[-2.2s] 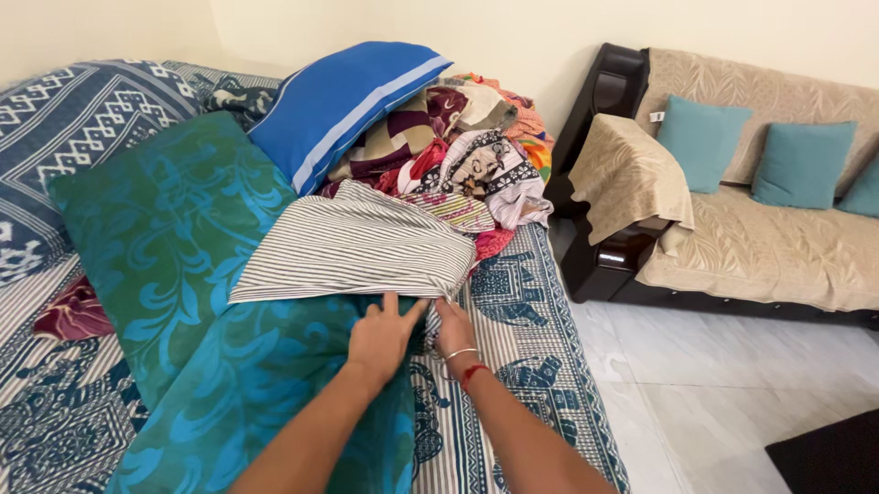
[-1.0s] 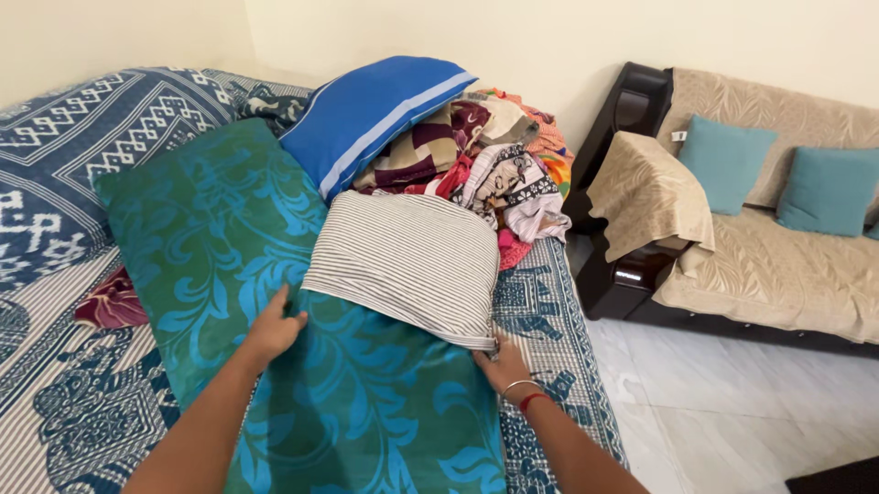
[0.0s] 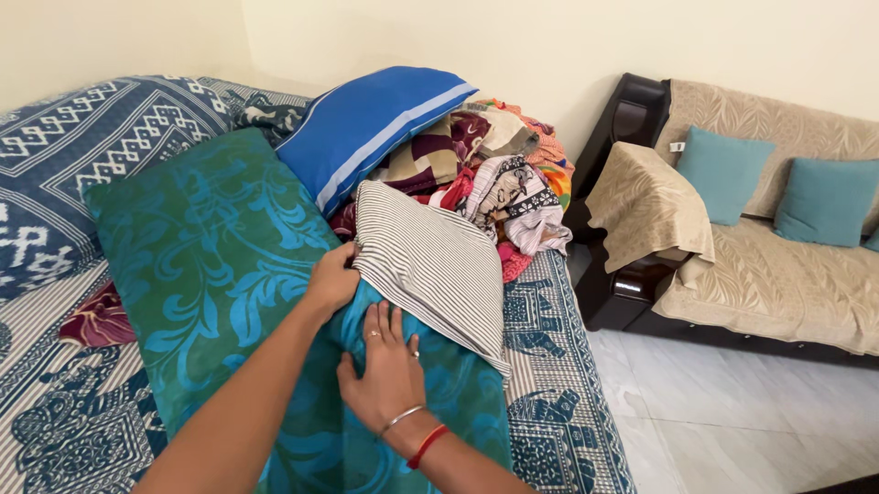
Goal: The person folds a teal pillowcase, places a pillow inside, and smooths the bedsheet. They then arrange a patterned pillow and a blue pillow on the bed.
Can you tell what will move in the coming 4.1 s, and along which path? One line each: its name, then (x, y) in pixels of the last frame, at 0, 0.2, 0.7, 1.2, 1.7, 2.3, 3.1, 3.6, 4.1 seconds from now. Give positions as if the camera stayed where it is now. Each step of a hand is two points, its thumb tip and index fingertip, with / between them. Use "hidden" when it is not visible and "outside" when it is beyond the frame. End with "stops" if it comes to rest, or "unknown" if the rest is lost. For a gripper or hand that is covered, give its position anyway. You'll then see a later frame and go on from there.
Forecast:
teal floral satin pillow: (398, 377) (399, 382) (416, 396) (381, 403) (387, 398) (444, 287) (448, 114) (436, 99) (438, 30)
striped pillowcase with pink flowers: (433, 270) (439, 274) (443, 271) (405, 271) (405, 279) (414, 197) (440, 276) (415, 275) (414, 242)
left hand: (358, 268)/(364, 253) (363, 268)/(374, 250) (390, 333)/(395, 313) (299, 331)/(298, 318) (300, 329)/(307, 324) (304, 236)/(316, 225) (311, 157)/(304, 162) (279, 106)/(266, 117) (257, 29)/(233, 29)
right hand: (329, 351)/(381, 291) (331, 332)/(396, 291) (414, 282)/(427, 267) (486, 324)/(486, 316) (494, 354)/(490, 351) (545, 255)/(519, 252) (607, 178)/(598, 192) (583, 146)/(582, 161) (610, 93)/(612, 106)

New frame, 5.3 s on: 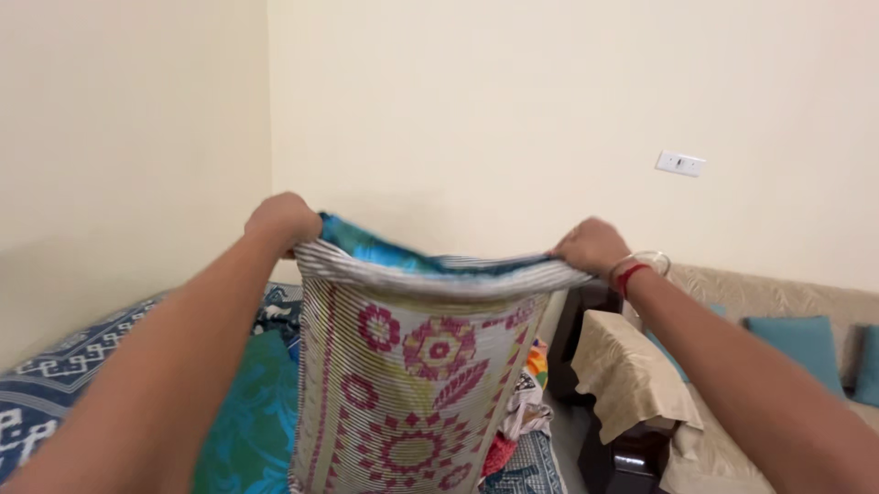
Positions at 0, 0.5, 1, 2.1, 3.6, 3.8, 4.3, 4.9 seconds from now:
teal floral satin pillow: (378, 252) (369, 213) (370, 235) (265, 408) (254, 492) (254, 490) outside outside
striped pillowcase with pink flowers: (412, 377) (429, 365) (448, 369) (412, 464) (405, 480) (409, 471) (406, 466) (411, 459)
left hand: (311, 211)/(297, 216) (314, 213)/(298, 233) (341, 228)/(335, 237) (257, 418)/(274, 417) (199, 467)/(181, 490) (206, 478)/(182, 460) (243, 446)/(231, 448) (262, 429)/(231, 421)
right hand: (556, 247)/(554, 248) (555, 242)/(552, 243) (586, 232)/(589, 240) (309, 426)/(331, 401) (260, 469)/(261, 458) (260, 453)/(266, 435) (244, 441)/(254, 425) (261, 450)/(265, 406)

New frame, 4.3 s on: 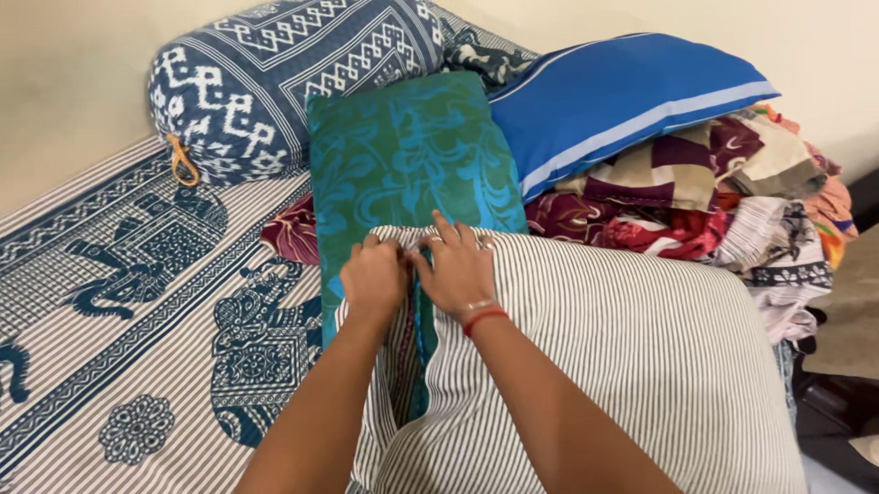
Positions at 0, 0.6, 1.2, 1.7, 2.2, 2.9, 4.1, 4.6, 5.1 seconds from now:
teal floral satin pillow: (422, 336) (424, 338) (417, 286) (420, 295) hidden hidden hidden hidden hidden
striped pillowcase with pink flowers: (577, 368) (579, 357) (578, 376) (598, 382) (608, 379) (609, 384) (649, 422) (735, 386) (689, 391)
left hand: (405, 256)/(392, 251) (428, 249)/(398, 223) (399, 350)/(397, 347) (387, 293)/(385, 281) (417, 273)/(410, 275) (451, 387)/(429, 349) (467, 320)/(479, 323) (483, 309)/(420, 276) (609, 282)/(545, 244)
right hand: (411, 257)/(422, 242) (418, 264)/(431, 219) (419, 329)/(423, 296) (509, 301)/(456, 306) (460, 312)/(476, 304) (494, 358)/(512, 340) (569, 417)/(570, 357) outside outside

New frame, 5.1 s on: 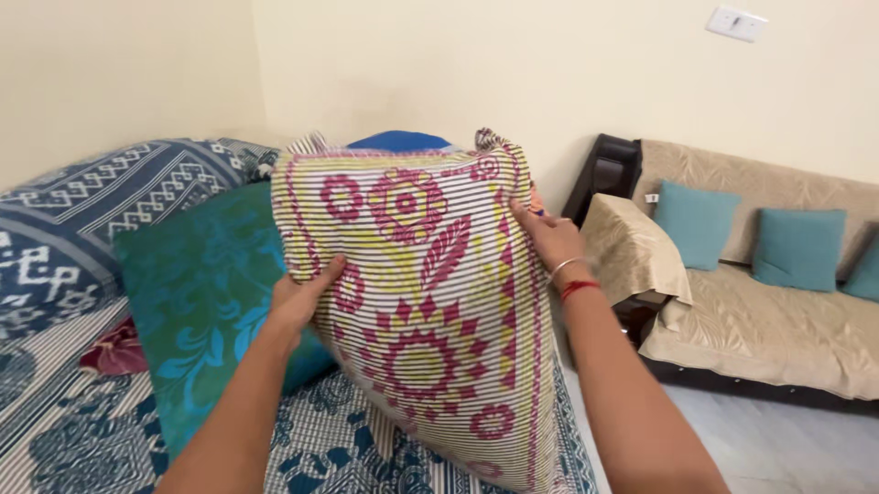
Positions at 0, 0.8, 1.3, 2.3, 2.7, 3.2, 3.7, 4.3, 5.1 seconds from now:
striped pillowcase with pink flowers: (423, 309) (433, 271) (433, 271) hidden hidden hidden hidden hidden hidden
left hand: (346, 261)/(323, 260) (255, 289)/(236, 253) (9, 493)/outside outside unknown
right hand: (516, 207)/(528, 216) (346, 317)/(362, 272) (145, 400)/(154, 363) outside/(51, 479) outside outside outside outside outside

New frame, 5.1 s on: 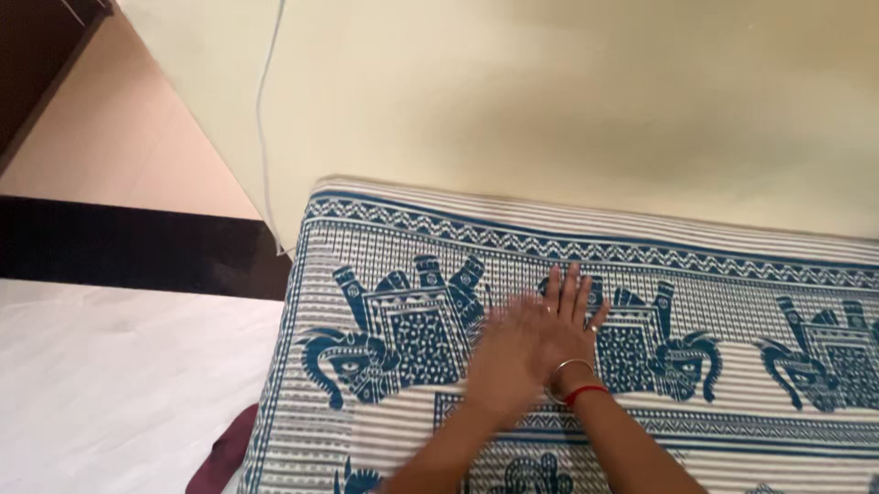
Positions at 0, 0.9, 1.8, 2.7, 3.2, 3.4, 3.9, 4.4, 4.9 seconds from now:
left hand: (545, 348)/(535, 297) (420, 376)/(428, 361) (506, 404)/(498, 338) (463, 272)/(412, 237) (637, 250)/(607, 211) (756, 329)/(754, 289) (818, 299)/(818, 257) (810, 297)/(825, 254) (807, 305)/(802, 254)
right hand: (531, 334)/(544, 287) (559, 342)/(581, 316) (514, 358)/(548, 323) (624, 359)/(638, 319) (766, 338)/(793, 315) (758, 340)/(781, 315) (817, 357)/(845, 335) (796, 352)/(843, 330) (832, 357)/(872, 335)

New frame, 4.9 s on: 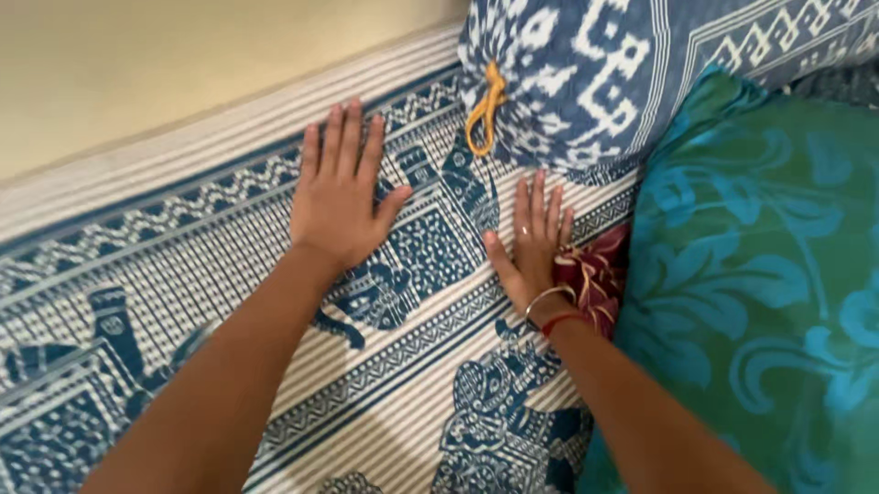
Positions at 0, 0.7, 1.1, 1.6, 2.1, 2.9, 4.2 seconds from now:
left hand: (418, 202)/(387, 129) (446, 448)/(467, 371) (310, 336)/(273, 275) outside/(412, 437) outside outside outside
right hand: (486, 233)/(523, 179) (411, 405)/(393, 325) outside/(276, 471) (405, 406)/(414, 349) (295, 461)/(307, 386) outside outside

